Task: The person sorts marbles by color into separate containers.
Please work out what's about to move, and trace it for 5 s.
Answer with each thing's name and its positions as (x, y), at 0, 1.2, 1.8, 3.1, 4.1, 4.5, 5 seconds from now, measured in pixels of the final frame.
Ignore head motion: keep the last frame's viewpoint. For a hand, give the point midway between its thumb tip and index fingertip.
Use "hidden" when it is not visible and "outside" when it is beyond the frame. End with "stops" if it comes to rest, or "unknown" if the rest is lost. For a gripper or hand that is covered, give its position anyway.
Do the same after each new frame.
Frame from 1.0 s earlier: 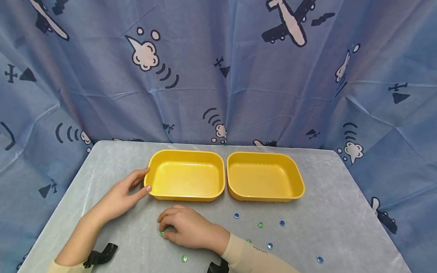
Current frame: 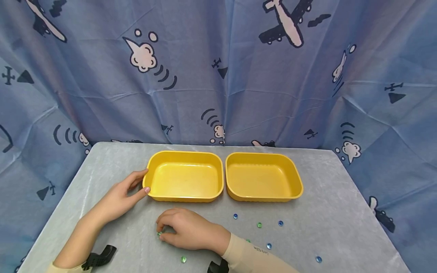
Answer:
green glass marble: (160, 234) (158, 222) (167, 205) (189, 175) (200, 167) (201, 166) (203, 190)
right hand: (167, 235) (166, 223) (173, 207) (196, 176) (207, 167) stops

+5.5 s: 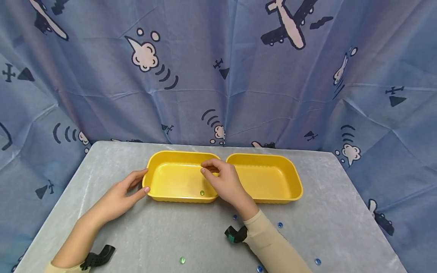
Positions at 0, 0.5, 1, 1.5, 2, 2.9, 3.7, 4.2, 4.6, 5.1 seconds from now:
right hand: (209, 168) (209, 169) (207, 174) (202, 184) (189, 207) (180, 243) (183, 256) (189, 263) (191, 265) (186, 259)

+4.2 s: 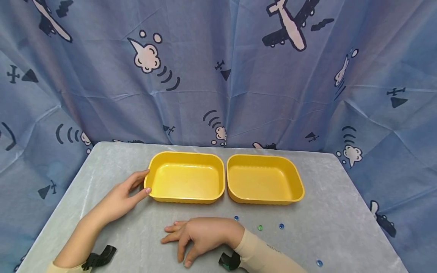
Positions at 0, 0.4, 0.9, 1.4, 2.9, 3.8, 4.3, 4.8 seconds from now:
green glass marble: (184, 262) (183, 264) (181, 259) (177, 247) (174, 232) (184, 201) (193, 186) (200, 177)
right hand: (190, 264) (192, 265) (188, 260) (183, 249) (180, 234) (189, 204) (199, 187) (206, 177)

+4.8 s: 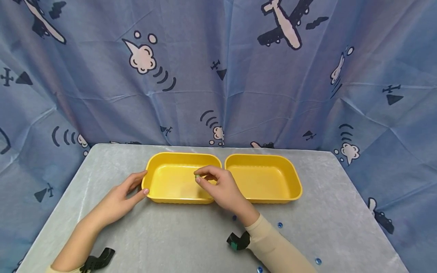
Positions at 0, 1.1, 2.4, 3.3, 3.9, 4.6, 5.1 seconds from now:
green glass marble: (197, 177) (201, 169) hidden hidden hidden hidden hidden
right hand: (203, 177) (207, 169) (203, 173) (177, 205) (157, 243) outside outside

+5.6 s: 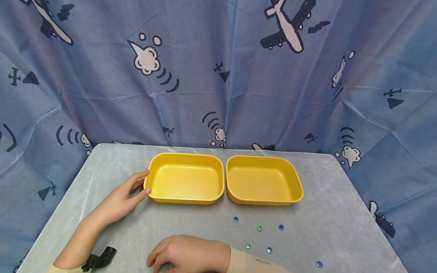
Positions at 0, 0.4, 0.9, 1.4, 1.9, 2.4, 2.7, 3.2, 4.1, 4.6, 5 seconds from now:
green glass marble: hidden hidden hidden hidden hidden hidden hidden hidden (159, 242) (169, 218) (181, 197)
right hand: outside outside outside outside outside outside outside outside (166, 244) (175, 220) (187, 199)

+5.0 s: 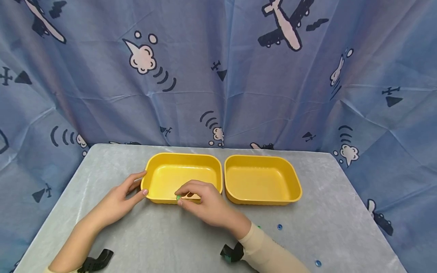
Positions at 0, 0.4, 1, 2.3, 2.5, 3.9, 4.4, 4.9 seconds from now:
green glass marble: (178, 198) (186, 187) (196, 178) (199, 195) hidden hidden hidden hidden
right hand: (184, 200) (192, 189) (202, 179) (204, 176) (203, 177) (244, 231) (246, 245) (248, 244)

